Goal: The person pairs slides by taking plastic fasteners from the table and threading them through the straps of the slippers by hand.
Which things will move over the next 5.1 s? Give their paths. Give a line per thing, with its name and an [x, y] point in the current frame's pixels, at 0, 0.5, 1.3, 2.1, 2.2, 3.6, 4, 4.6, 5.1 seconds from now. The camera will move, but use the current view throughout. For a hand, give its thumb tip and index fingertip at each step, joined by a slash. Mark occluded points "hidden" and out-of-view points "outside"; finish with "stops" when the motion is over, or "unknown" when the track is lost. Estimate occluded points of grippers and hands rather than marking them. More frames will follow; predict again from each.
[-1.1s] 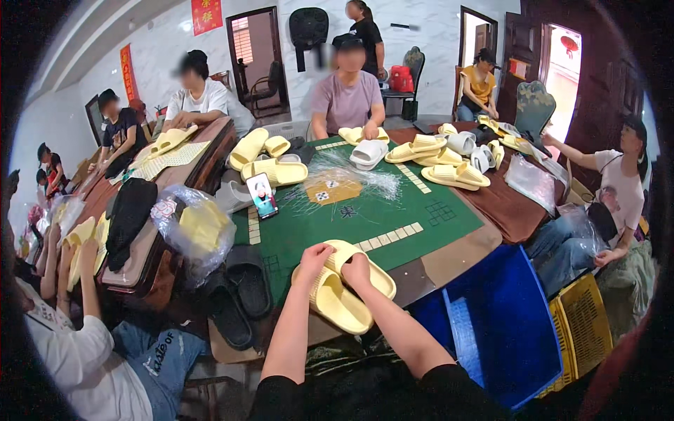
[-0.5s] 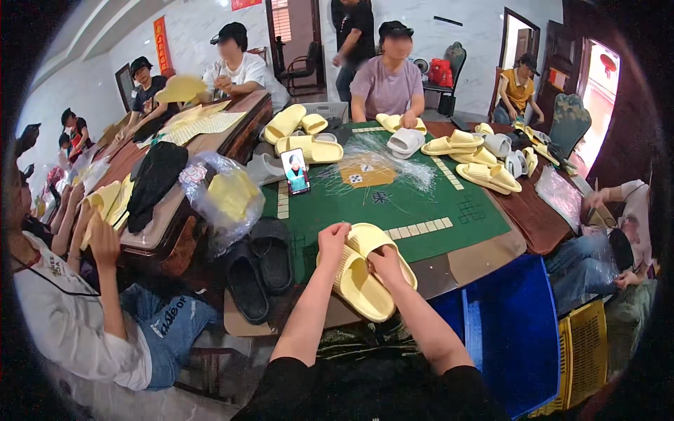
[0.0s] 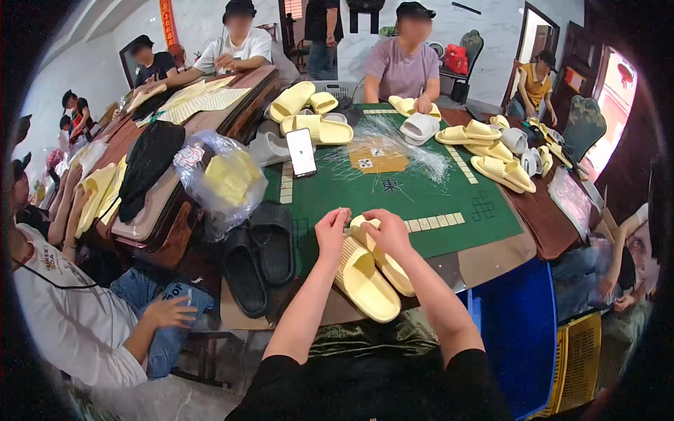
yellow slide sandal: [364, 281] [364, 281] [364, 281] [364, 281] [364, 281] [295, 273] [234, 260] [237, 265] [237, 265]
yellow slide sandal: [388, 259] [388, 259] [388, 259] [388, 259] [388, 259] [333, 257] [271, 250] stops
left hand: [343, 211]/[348, 210] [335, 216]/[338, 213] [338, 221]/[342, 221] [348, 229]/[347, 233] [348, 229]/[347, 233] [310, 252]/[316, 227] [252, 243]/[256, 219] [360, 251]/[359, 233] [362, 253]/[360, 235]
right hand: [363, 224]/[366, 215] [351, 221]/[351, 222] [353, 225]/[353, 227] [355, 227]/[355, 229] [356, 227]/[355, 229] [376, 215]/[375, 217] [372, 219]/[373, 219] [388, 199]/[386, 199] [479, 197]/[482, 193]

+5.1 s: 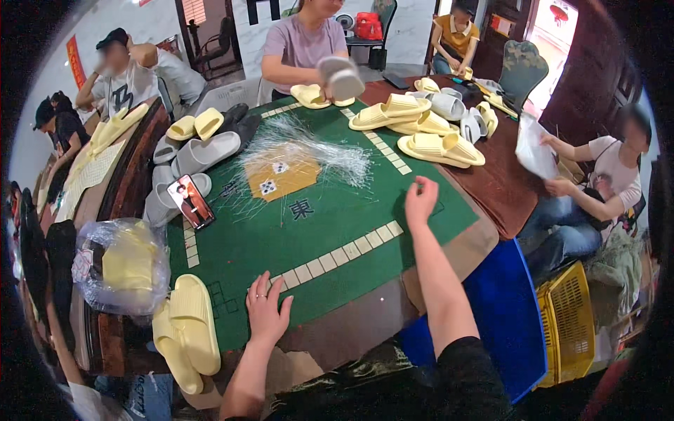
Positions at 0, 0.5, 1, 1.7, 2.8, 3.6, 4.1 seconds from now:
yellow slide sandal: [442, 147] [435, 146] [452, 157] [296, 284] [259, 309] [272, 320] [276, 318]
yellow slide sandal: [438, 158] [434, 157] [454, 169] [323, 298] [349, 290] [318, 290] [318, 290]
left hand: [289, 299]/[281, 280] [292, 299]/[281, 283] [292, 297]/[282, 280] [288, 307]/[255, 280] [258, 297]/[245, 272] [271, 300]/[259, 276] [264, 300]/[258, 275]
right hand: [416, 186]/[419, 180] [432, 158]/[444, 141] [453, 158]/[458, 157] [345, 291]/[343, 280] [377, 298]/[370, 293] outside unknown

